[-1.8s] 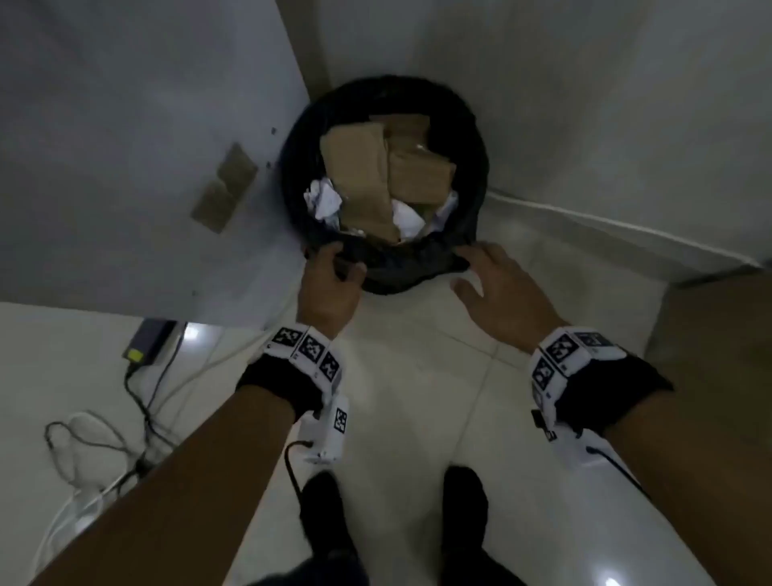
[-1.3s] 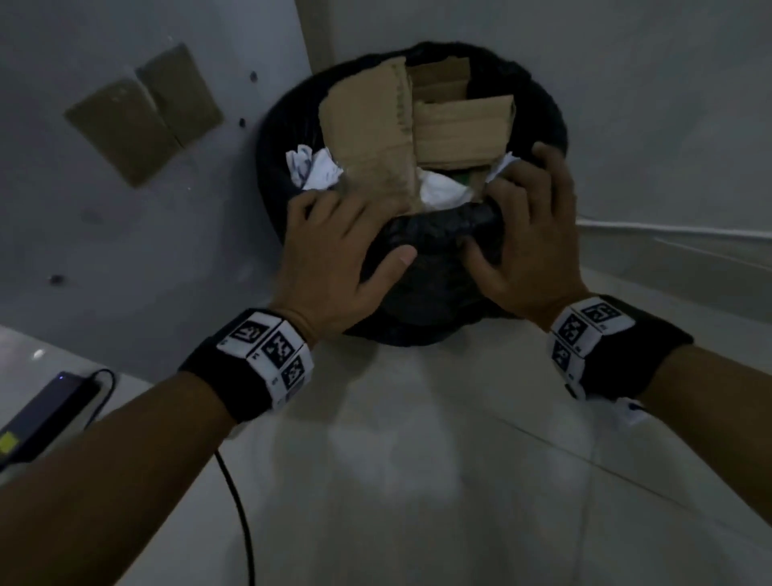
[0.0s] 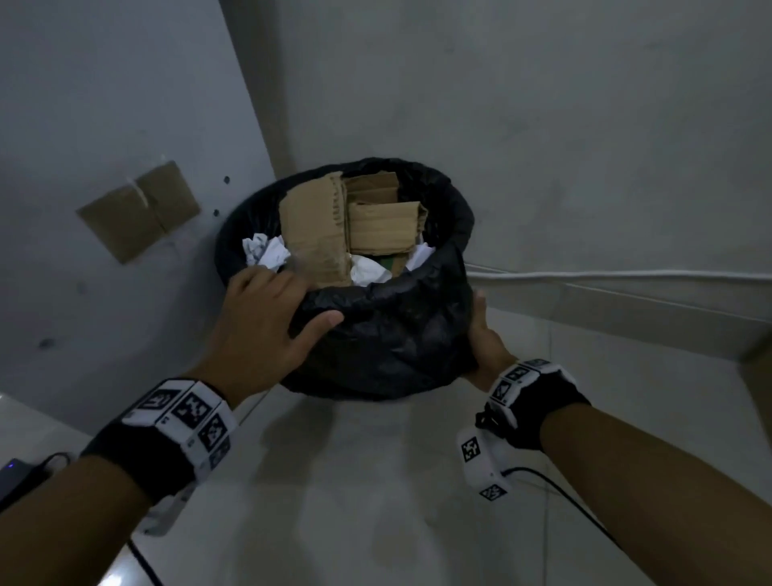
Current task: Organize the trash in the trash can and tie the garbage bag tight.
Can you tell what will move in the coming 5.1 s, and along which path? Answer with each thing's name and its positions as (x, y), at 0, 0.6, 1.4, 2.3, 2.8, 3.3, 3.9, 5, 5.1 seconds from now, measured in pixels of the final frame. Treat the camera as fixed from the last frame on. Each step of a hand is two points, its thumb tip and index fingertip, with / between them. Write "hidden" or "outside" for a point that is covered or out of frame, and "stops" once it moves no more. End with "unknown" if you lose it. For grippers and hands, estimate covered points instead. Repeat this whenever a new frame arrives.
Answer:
black garbage bag with red drawstring: (350, 278) (342, 274) (358, 259) (353, 263) (360, 267) (343, 272) (346, 268) (349, 253) (345, 259)
blue plastic mesh trash basket: (359, 326) (359, 326) (359, 326) (374, 336) (382, 341) (361, 347) (369, 345) (363, 334) (363, 338)
left hand: (337, 307)/(305, 307) (481, 375)/(442, 326) (332, 265)/(320, 271) (374, 273)/(359, 316) (377, 304)/(345, 331) (311, 213)/(323, 191) (418, 336)/(378, 325) (257, 248)/(256, 259) (289, 256)/(294, 255)
right hand: (476, 284)/(445, 318) (504, 245)/(520, 226) (365, 279)/(379, 300) (459, 296)/(434, 335) (468, 209)/(460, 199) (394, 322)/(389, 308) (491, 262)/(501, 280) (334, 322)/(356, 311) (346, 316)/(369, 293)

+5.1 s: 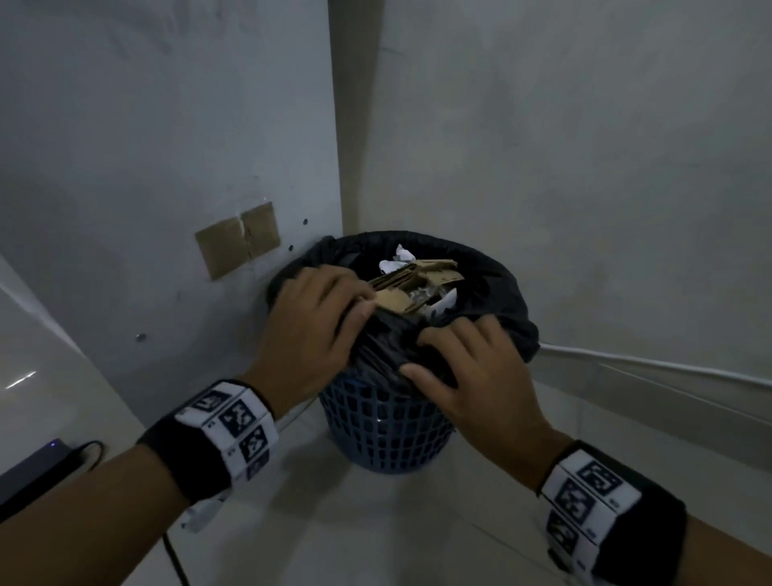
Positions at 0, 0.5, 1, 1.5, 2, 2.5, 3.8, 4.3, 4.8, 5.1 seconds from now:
black garbage bag with red drawstring: (404, 308) (394, 313) (400, 315) (409, 303) (414, 307) (425, 302) (394, 297) (382, 292) (419, 308) (409, 302)
blue plastic mesh trash basket: (391, 383) (394, 383) (400, 392) (401, 388) (415, 395) (403, 392) (377, 384) (384, 382) (415, 396) (403, 389)
left hand: (364, 300)/(365, 299) (436, 352)/(403, 368) (397, 349)/(366, 378) (392, 327)/(406, 312) (446, 363)/(440, 338) (332, 320)/(321, 325) (349, 335)/(345, 353) (392, 333)/(403, 309) (378, 340)/(364, 363) (328, 316)/(326, 324)
right hand: (405, 360)/(423, 343) (527, 322)/(483, 363) (510, 275)/(503, 270) (441, 338)/(442, 323) (548, 332)/(510, 367) (528, 278)/(549, 277) (529, 281)/(528, 302) (439, 332)/(451, 357) (479, 308)/(470, 302) (501, 327)/(483, 323)

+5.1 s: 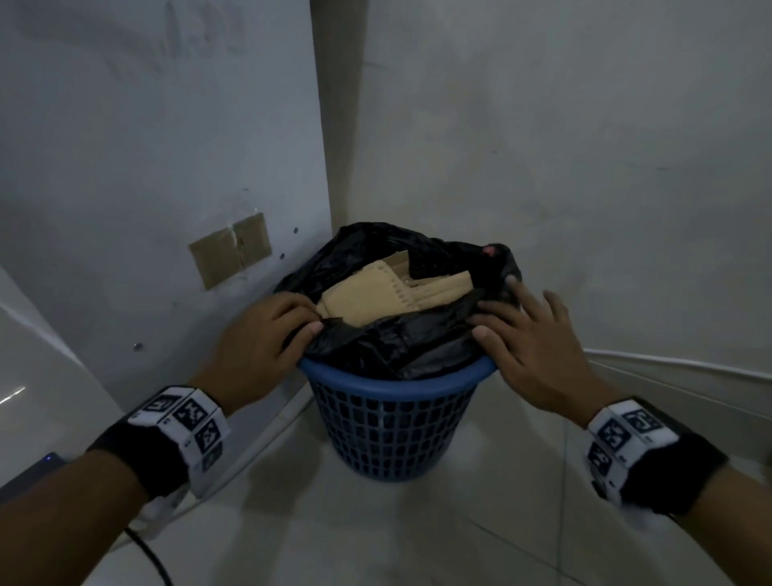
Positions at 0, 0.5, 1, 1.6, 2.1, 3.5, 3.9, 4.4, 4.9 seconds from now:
black garbage bag with red drawstring: (398, 304) (383, 302) (374, 306) (381, 299) (387, 291) (386, 309) (370, 306) (377, 305) (364, 303)
blue plastic mesh trash basket: (394, 389) (378, 391) stops
left hand: (320, 320)/(319, 329) (431, 359)/(433, 324) (423, 312)/(417, 332) (497, 312)/(497, 259) (567, 300)/(536, 199) (317, 271)/(304, 267) (308, 305)/(310, 308) (320, 234)/(328, 257) (156, 174)/(176, 209)
right hand: (484, 326)/(469, 322) (437, 343)/(443, 341) (457, 290)/(468, 286) (526, 272)/(513, 291) (544, 241)/(524, 258) (482, 277)/(469, 282) (361, 338)/(357, 319) (285, 285)/(309, 218) (321, 276)/(333, 288)

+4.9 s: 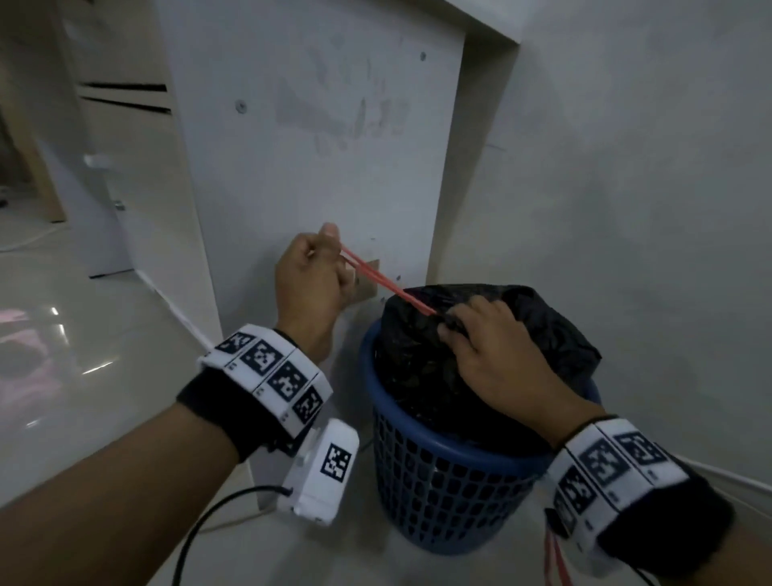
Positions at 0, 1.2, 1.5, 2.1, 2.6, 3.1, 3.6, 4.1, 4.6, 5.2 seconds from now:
black garbage bag with red drawstring: (479, 362) (487, 366) (506, 366) (518, 367) (511, 364) (497, 364) stops
left hand: (333, 226)/(342, 256) (403, 268)/(425, 293) (497, 278)/(516, 304) (580, 360)/(616, 383) (563, 305)/(583, 338) (562, 318)/(576, 302) (542, 322)/(549, 313) (522, 318)/(529, 344) (529, 315)/(519, 329) (540, 379)/(561, 334)
right hand: (439, 329)/(447, 342) (513, 348)/(527, 342) (527, 421)/(572, 452) (636, 339)/(643, 369) (661, 277)/(576, 306) (574, 337)/(555, 290) (521, 359)/(547, 378) (554, 326)/(545, 348) (545, 334)/(578, 378) (535, 366)/(545, 388)

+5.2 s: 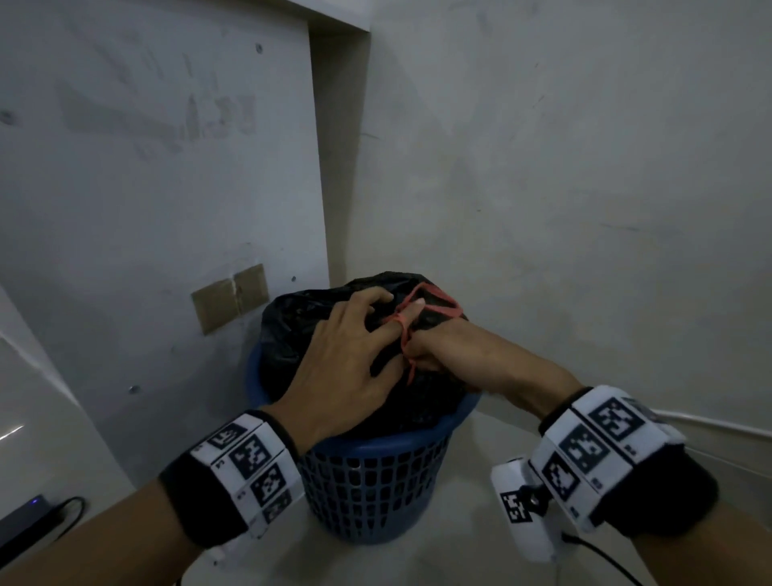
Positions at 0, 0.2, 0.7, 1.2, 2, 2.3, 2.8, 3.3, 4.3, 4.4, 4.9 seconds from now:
black garbage bag with red drawstring: (364, 354) (365, 355) (369, 356) (375, 355) (385, 354) (373, 353) (370, 359) (366, 353) (363, 353) (363, 354) (371, 353)
left hand: (404, 357)/(421, 310) (406, 346)/(395, 358) (347, 269)/(337, 325) (289, 269)/(296, 297) (285, 241)/(385, 280) (351, 249)/(388, 294) (415, 319)/(422, 327) (400, 294)/(419, 312) (392, 318)/(411, 304) (389, 321)/(408, 298) (411, 340)/(414, 332)
right hand: (399, 345)/(404, 365) (400, 328)/(404, 365) (409, 318)/(438, 345) (471, 311)/(489, 336) (515, 241)/(441, 277) (424, 299)/(426, 277) (405, 280)/(407, 282) (404, 283)/(412, 329) (421, 303)/(414, 317) (415, 308)/(410, 322) (403, 327)/(419, 353)

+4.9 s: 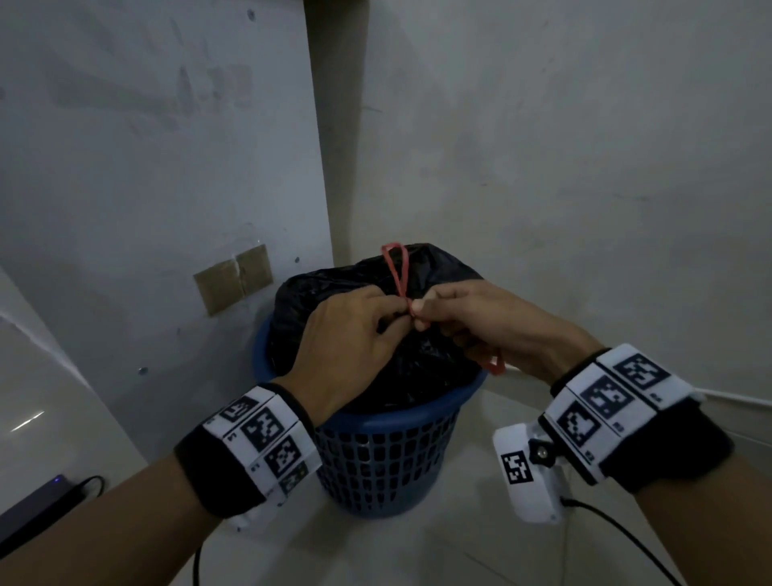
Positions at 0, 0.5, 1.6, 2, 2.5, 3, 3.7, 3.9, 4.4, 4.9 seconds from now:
black garbage bag with red drawstring: (376, 329) (378, 329) (370, 339) (369, 349) (366, 348) (371, 353) (354, 355) (359, 339) (355, 319) (361, 292)
blue plastic mesh trash basket: (374, 419) (374, 419) (374, 419) (374, 419) (374, 419) (374, 419) (359, 393) (360, 352) (364, 309) (383, 278)
left hand: (417, 316)/(420, 307) (356, 304)/(348, 333) (369, 270)/(395, 303) (395, 308)/(390, 333) (389, 317)/(388, 313) (353, 310)/(364, 306) (282, 319)/(310, 348) (289, 319)/(320, 354) (273, 293)/(319, 319) (271, 271)/(309, 313)
right hand: (408, 302)/(425, 328) (458, 292)/(479, 313) (372, 303)/(380, 322) (417, 278)/(406, 311) (395, 295)/(396, 334) (339, 375)/(353, 314) (325, 379)/(385, 349) (325, 370)/(389, 351) (349, 326)/(372, 344) (341, 301)/(350, 334)

